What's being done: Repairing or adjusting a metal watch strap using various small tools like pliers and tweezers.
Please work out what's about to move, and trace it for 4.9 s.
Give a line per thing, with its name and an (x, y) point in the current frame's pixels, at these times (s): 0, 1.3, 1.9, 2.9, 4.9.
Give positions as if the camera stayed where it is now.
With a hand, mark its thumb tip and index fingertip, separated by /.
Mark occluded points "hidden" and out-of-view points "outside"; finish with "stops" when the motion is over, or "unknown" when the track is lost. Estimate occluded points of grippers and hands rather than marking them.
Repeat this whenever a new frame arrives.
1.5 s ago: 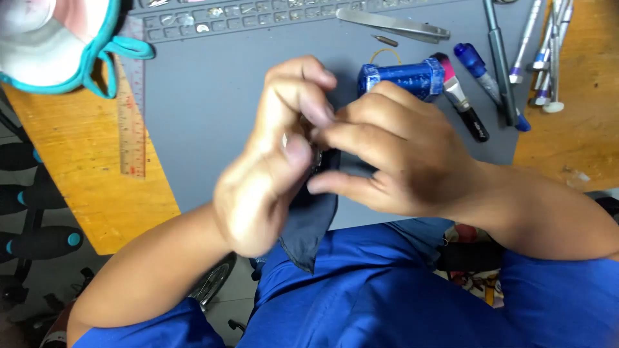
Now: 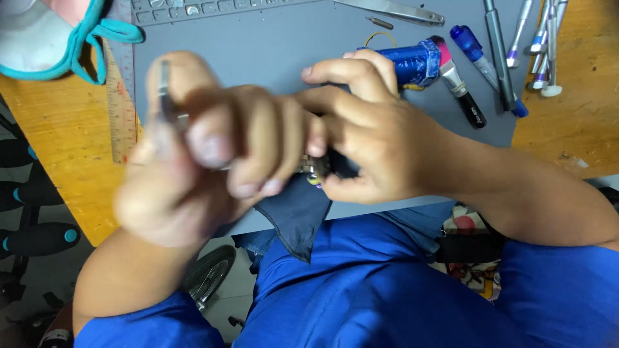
metal-strap wristwatch: (308, 162) (339, 138) (351, 120) (338, 127) (308, 116)
left hand: (180, 140)/(212, 153) (326, 113)/(317, 144) (333, 112)/(343, 141) (327, 112)/(346, 138) (293, 82)/(316, 113)
right hand: (314, 166)/(312, 138) (439, 105)/(397, 114) (365, 123)/(354, 89) (346, 126)/(351, 118) (427, 20)/(425, 57)

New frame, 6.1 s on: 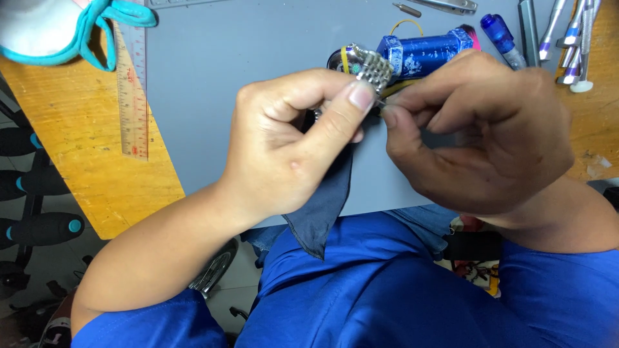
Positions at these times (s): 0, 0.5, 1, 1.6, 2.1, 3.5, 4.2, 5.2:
metal-strap wristwatch: (361, 72) (361, 73) (352, 89) (350, 101) (354, 113) (351, 110) (355, 116) (351, 106)
small metal strap pin: (380, 104) (378, 105) hidden hidden (375, 142) (365, 132) (366, 130) (363, 126)
left hand: (365, 91)/(372, 120) (358, 82)/(361, 130) (364, 103)/(347, 138) (371, 133)/(329, 163) (344, 144)/(346, 155) (328, 134)/(321, 144) (364, 164)/(322, 146) (366, 146)/(339, 134)
right hand: (383, 114)/(440, 138) (384, 110)/(405, 115) (383, 139)/(366, 79) (364, 158)/(369, 109) (377, 131)/(381, 104) (368, 124)/(377, 94) (370, 126)/(384, 91) (365, 125)/(380, 99)

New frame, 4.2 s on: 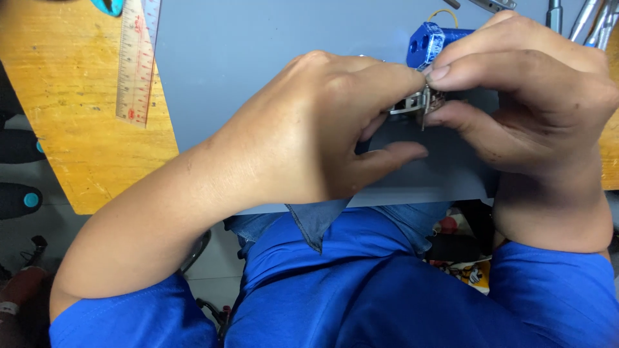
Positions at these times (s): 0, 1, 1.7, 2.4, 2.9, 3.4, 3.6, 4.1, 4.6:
metal-strap wristwatch: (414, 100) (412, 88) (425, 92) (434, 90) (424, 94) (422, 88) (426, 85) (406, 54) (377, 33)
blue hexagonal metal block: (433, 44) (433, 44) (433, 44) (433, 44) (433, 44) (433, 44) (433, 44) (445, 57) (441, 71)
small metal strap pin: (424, 116) (422, 111) (433, 102) (441, 91) hidden hidden hidden hidden hidden
left hand: (417, 152)/(382, 127) (425, 132)/(396, 117) (430, 122)/(391, 109) (452, 115)/(429, 85) (455, 121)/(427, 88) (479, 113)/(435, 69) (469, 115)/(445, 50) (379, 75)/(371, 79) (364, 59)/(381, 57)
right hand: (423, 113)/(442, 77) (422, 111)/(441, 84) (438, 105)/(447, 84) (440, 105)/(455, 67) (431, 103)/(447, 67) (443, 79)/(453, 49) (445, 81)/(453, 58) (478, 84)/(505, 43) (450, 99)/(473, 49)

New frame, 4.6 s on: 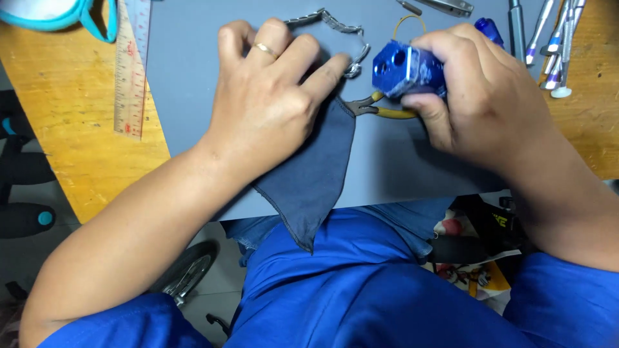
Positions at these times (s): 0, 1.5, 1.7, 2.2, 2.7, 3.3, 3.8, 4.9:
metal-strap wristwatch: (329, 34) (323, 29) (321, 29) (319, 27) (319, 26) (325, 28) (327, 20) (320, 21)
blue hexagonal metal block: (414, 71) (411, 77) (415, 78) (396, 71) (411, 76) (407, 65) (407, 62) (389, 66)
left hand: (320, 58)/(336, 55) (317, 53)/(330, 52) (315, 54)/(326, 54) (315, 53)/(326, 52) (305, 49)/(326, 42) (337, 52)/(307, 60) (341, 62)/(334, 29) (321, 39)/(308, 61)
right hand: (408, 91)/(425, 43) (396, 97)/(412, 40) (397, 99)/(412, 43) (399, 98)/(411, 39) (403, 103)/(418, 40) (398, 90)/(408, 26) (407, 81)/(413, 22) (377, 87)/(392, 23)

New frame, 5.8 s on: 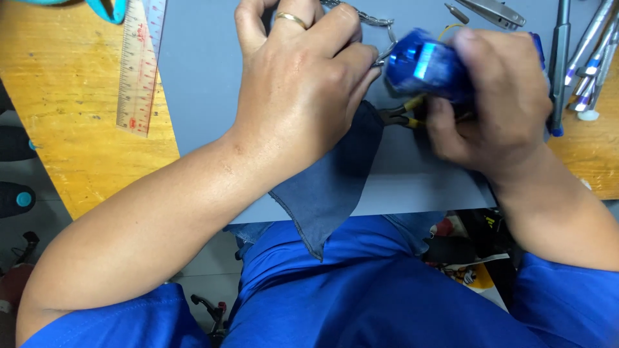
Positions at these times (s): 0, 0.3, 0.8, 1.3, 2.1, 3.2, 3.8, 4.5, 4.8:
metal-strap wristwatch: (368, 21) (365, 20) (364, 20) (361, 18) (359, 16) (358, 12) (401, 85) (412, 117) (421, 114)
blue hexagonal metal block: (430, 66) (417, 73) (440, 76) (494, 109) (447, 86) (450, 89) (488, 43) (502, 28) (502, 28)
left hand: (375, 56)/(350, 68) (370, 57)/(343, 69) (367, 58)/(341, 73) (369, 56)/(347, 69) (370, 57)/(348, 65) (369, 55)/(348, 58) (369, 33)/(390, 74) (403, 114)/(416, 84) (407, 120)/(422, 86)
right hand: (438, 98)/(463, 41) (436, 109)/(459, 53) (448, 118)/(512, 66) (453, 136)/(491, 86) (442, 123)/(481, 75) (424, 115)/(449, 58) (471, 72)/(527, 6) (453, 102)/(451, 79) (455, 114)/(458, 98)

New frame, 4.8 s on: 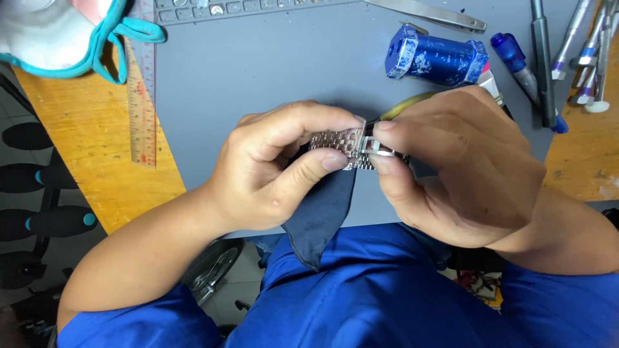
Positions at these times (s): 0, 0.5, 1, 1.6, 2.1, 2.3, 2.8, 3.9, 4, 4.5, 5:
metal-strap wristwatch: (353, 147) (349, 142) (343, 154) (305, 45) (281, 56) (281, 55) (278, 60) (268, 68) (268, 66) (289, 58) (282, 68)
blue hexagonal metal block: (436, 57) (436, 57) (436, 57) (428, 59) (355, 105) (355, 106) (358, 107) (348, 111) (349, 109) (424, 62) hidden
dark navy cloth: (319, 213) (319, 213) (319, 213) (319, 213) (319, 213) (319, 213) (319, 213) (319, 213) (319, 213) (319, 213) (311, 193)
left hand: (341, 154)/(354, 122) (340, 148)/(346, 121) (342, 177)/(352, 156) (318, 88)/(312, 101) (317, 104)/(305, 112) (312, 101)/(302, 112) (303, 99)/(299, 120) (309, 106)/(304, 119) (307, 106)/(302, 121) (304, 106)/(304, 113) (309, 105)/(302, 120)
right hand: (384, 145)/(382, 132) (386, 142)/(381, 128) (374, 175)/(375, 161) (418, 86)/(439, 33) (353, 120)/(357, 76) (356, 118)/(359, 76) (359, 123)/(361, 77) (355, 124)/(359, 87) (355, 125)/(358, 84) (420, 84)/(438, 37) (326, 103)/(335, 96)

